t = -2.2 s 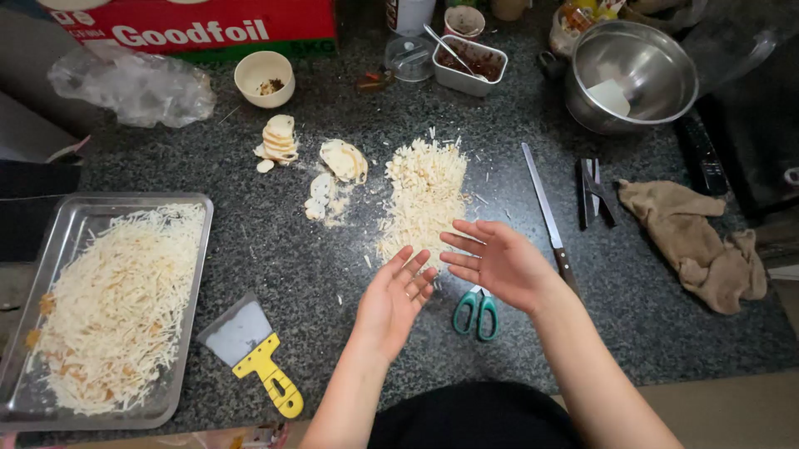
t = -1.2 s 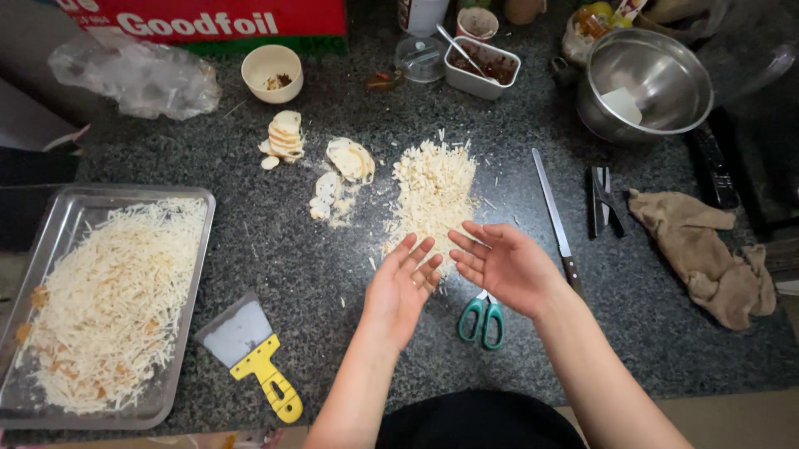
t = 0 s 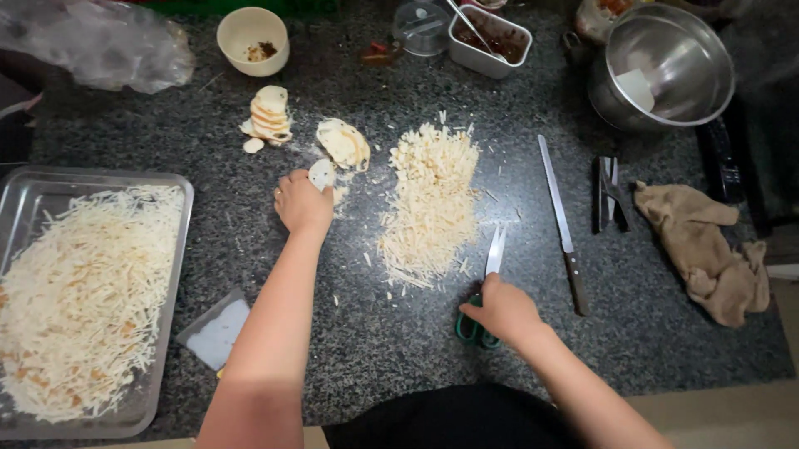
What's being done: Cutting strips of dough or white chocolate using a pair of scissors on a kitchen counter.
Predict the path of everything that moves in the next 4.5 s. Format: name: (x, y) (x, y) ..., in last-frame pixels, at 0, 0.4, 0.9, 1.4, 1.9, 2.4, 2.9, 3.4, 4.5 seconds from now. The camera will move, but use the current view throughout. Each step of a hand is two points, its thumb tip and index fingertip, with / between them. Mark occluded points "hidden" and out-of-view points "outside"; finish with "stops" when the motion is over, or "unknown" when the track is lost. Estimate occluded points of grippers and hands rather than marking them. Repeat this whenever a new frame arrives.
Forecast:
teal-handled scissors: (487, 284) (492, 277) (522, 282) (542, 326) (535, 326) (520, 318) (512, 318) (520, 319) (524, 320)
bunch of thin white dough slices: (321, 176) (330, 202) (391, 266) (404, 273) (409, 270) (411, 273) (407, 273) stops
left hand: (328, 191)/(307, 179) (330, 206)/(318, 205) (391, 272)/(381, 261) (394, 269)/(388, 263) (395, 265)/(394, 260) (399, 268)/(395, 263) (399, 267)/(392, 261) (398, 268)/(394, 262) (392, 269)/(388, 262)
right hand: (464, 309)/(492, 300) (477, 313)/(494, 290) (507, 306)/(512, 284) (469, 327)/(472, 286) (461, 333)/(459, 295) (454, 328)/(452, 293) (453, 331)/(450, 297) stops

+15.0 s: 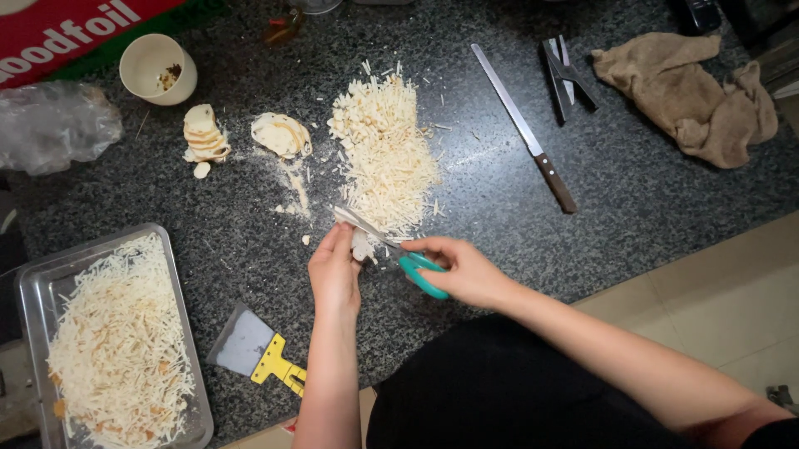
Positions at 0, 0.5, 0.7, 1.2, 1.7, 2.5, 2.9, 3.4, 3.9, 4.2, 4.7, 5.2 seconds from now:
left hand: (346, 225)/(345, 217) (350, 227)/(346, 220) (348, 227)/(346, 219) (350, 225)/(345, 220) (362, 226)/(362, 228) (359, 229)/(360, 235) (355, 228)/(357, 235) stops

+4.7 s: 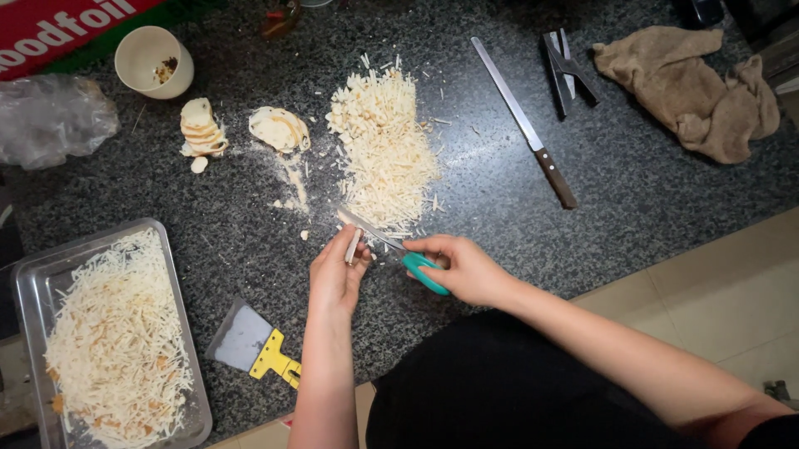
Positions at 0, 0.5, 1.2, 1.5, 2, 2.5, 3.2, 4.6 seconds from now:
bunch of thin white dough slices: (353, 241) (352, 241) (352, 243) (353, 243) (354, 245) (349, 242) (343, 224) (344, 225)
left hand: (352, 226)/(352, 233) (352, 225)/(353, 233) (352, 224)/(353, 232) (351, 224)/(353, 230) (351, 225)/(354, 231) (336, 226)/(339, 224) stops
right hand: (418, 276)/(404, 249) (410, 282)/(404, 247) (411, 282)/(402, 248) (419, 277)/(403, 251) (420, 278)/(406, 248) (421, 269)/(411, 235) (418, 273)/(408, 242) (415, 278)/(406, 247)

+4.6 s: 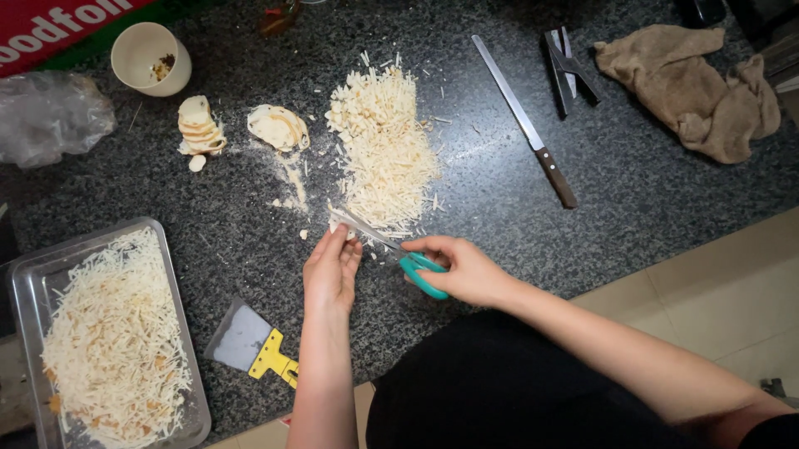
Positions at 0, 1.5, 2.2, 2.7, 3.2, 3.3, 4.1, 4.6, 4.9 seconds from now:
teal-handled scissors: (396, 249) (418, 262) (410, 258) (410, 258) (415, 258) (413, 259) (413, 256) (418, 256) (424, 254)
bunch of thin white dough slices: (341, 224) (365, 240) (366, 225) (364, 222) (369, 225) (370, 225) (374, 220) (377, 222) (381, 222)
left hand: (341, 226)/(338, 227) (361, 235)/(360, 229) (357, 228)/(366, 219) (360, 225)/(370, 224) (359, 229)/(371, 221) (365, 229)/(376, 223) (376, 227)/(367, 216) (383, 222)/(373, 210) (381, 224)/(375, 215)
right hand: (413, 278)/(403, 247) (435, 292)/(422, 254) (430, 283)/(415, 254) (429, 287)/(414, 253) (434, 284)/(418, 253) (432, 289)/(417, 254) (424, 288)/(415, 248) (426, 283)/(418, 246) (435, 282)/(428, 247)

